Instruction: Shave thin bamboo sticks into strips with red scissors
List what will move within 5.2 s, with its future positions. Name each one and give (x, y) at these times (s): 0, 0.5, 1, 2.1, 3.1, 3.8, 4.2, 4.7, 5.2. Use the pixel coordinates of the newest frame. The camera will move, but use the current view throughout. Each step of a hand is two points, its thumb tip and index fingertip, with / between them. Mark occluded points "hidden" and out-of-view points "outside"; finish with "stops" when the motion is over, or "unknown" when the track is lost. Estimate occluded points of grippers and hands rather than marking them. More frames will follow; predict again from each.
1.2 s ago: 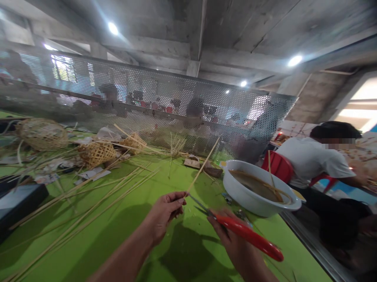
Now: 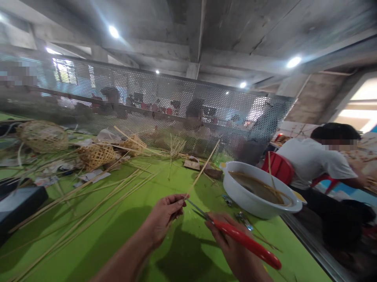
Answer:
red-handled scissors: (226, 228) (232, 223) (227, 231) (238, 224) (239, 217) (240, 215) (239, 215) (231, 222) (234, 219)
right hand: (213, 223)/(208, 219) (213, 220)/(210, 216) (211, 222)/(207, 217) (217, 218)/(212, 213) (218, 217)/(214, 213) (219, 215)/(216, 209) (217, 217)/(215, 213) (215, 220)/(213, 216) (214, 221)/(210, 216)

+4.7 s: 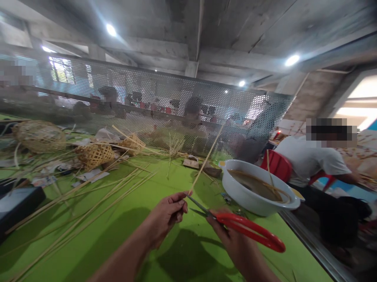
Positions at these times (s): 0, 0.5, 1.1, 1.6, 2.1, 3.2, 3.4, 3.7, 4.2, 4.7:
red-handled scissors: (229, 219) (232, 216) (222, 233) (218, 235) (226, 228) (239, 215) (229, 217) (235, 213) (231, 217) (232, 218)
right hand: (213, 218)/(211, 214) (212, 219)/(208, 214) (208, 222)/(203, 216) (209, 221)/(201, 211) (213, 217)/(206, 207) (219, 208)/(215, 204) (214, 213)/(210, 211) (216, 212)/(213, 209) (216, 213)/(211, 210) (215, 214)/(209, 209)

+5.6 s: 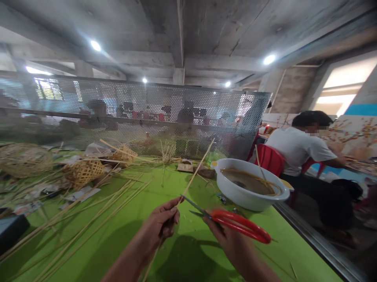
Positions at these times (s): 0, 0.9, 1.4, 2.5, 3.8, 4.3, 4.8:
red-handled scissors: (223, 218) (218, 223) (223, 217) (223, 218) (223, 219) (217, 230) (217, 231)
right hand: (209, 219)/(207, 216) (206, 223)/(203, 222) (205, 223)/(204, 223) (205, 221)/(203, 219) (204, 223)/(201, 222) (203, 226)/(198, 226) (203, 224)/(198, 223)

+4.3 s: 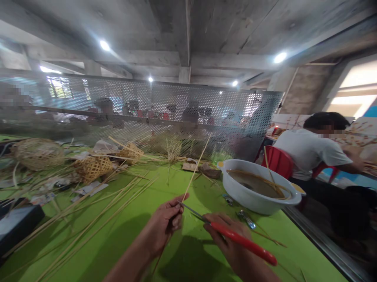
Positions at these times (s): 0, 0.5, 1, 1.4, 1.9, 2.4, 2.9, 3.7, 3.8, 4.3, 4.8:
red-handled scissors: (224, 230) (224, 231) (226, 230) (223, 234) (226, 224) (227, 210) (232, 218) (326, 251) outside outside outside
thin bamboo strip: (187, 191) (187, 193) (192, 190) (190, 194) (192, 192) (191, 188) (218, 207) outside outside outside outside
left hand: (184, 208)/(188, 196) (185, 208)/(188, 200) (185, 211)/(190, 201) (186, 211)/(190, 200) (186, 211)/(191, 200) (186, 210)/(188, 207) (204, 238)/(199, 244) outside outside outside outside
right hand: (210, 225)/(205, 225) (210, 224)/(205, 222) (212, 222)/(206, 220) (215, 222)/(206, 214) (218, 218)/(210, 210) (216, 211)/(213, 210) (224, 215)/(217, 216) (300, 247)/(287, 239) outside outside outside

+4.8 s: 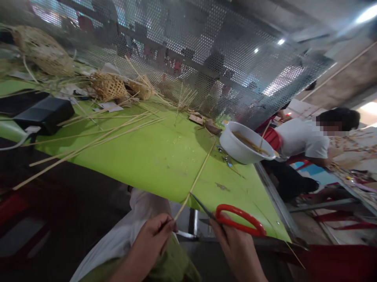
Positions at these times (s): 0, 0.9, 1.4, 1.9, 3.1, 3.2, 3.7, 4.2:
red-handled scissors: (221, 219) (218, 215) (214, 219) (213, 221) (210, 218) (207, 221) (215, 213) (213, 216)
left hand: (175, 220)/(175, 234) (179, 218)/(178, 232) (181, 218)/(180, 231) (188, 222)/(183, 234) (182, 212)/(179, 222) (183, 212)/(180, 222) (181, 214)/(179, 224) (181, 215)/(179, 225)
right hand: (215, 223)/(212, 221) (213, 221)/(213, 230) (213, 224)/(210, 217) (217, 232)/(207, 219) (209, 227)/(202, 215) (208, 230)/(201, 223) (215, 221)/(211, 222) (214, 227)/(205, 219)

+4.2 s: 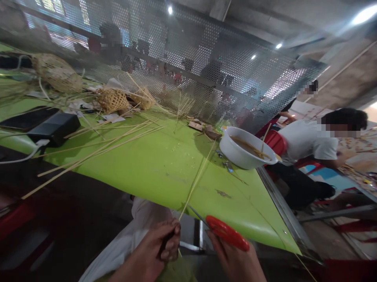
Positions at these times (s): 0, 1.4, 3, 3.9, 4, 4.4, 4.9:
red-handled scissors: (213, 225) (209, 237) (211, 233) (208, 228) (211, 221) (210, 224) (214, 222)
right hand: (214, 237)/(205, 228) (211, 243)/(200, 230) (213, 245)/(203, 238) (211, 241)/(204, 237) (212, 237)/(206, 237) (212, 236)/(211, 243) (212, 231)/(212, 238)

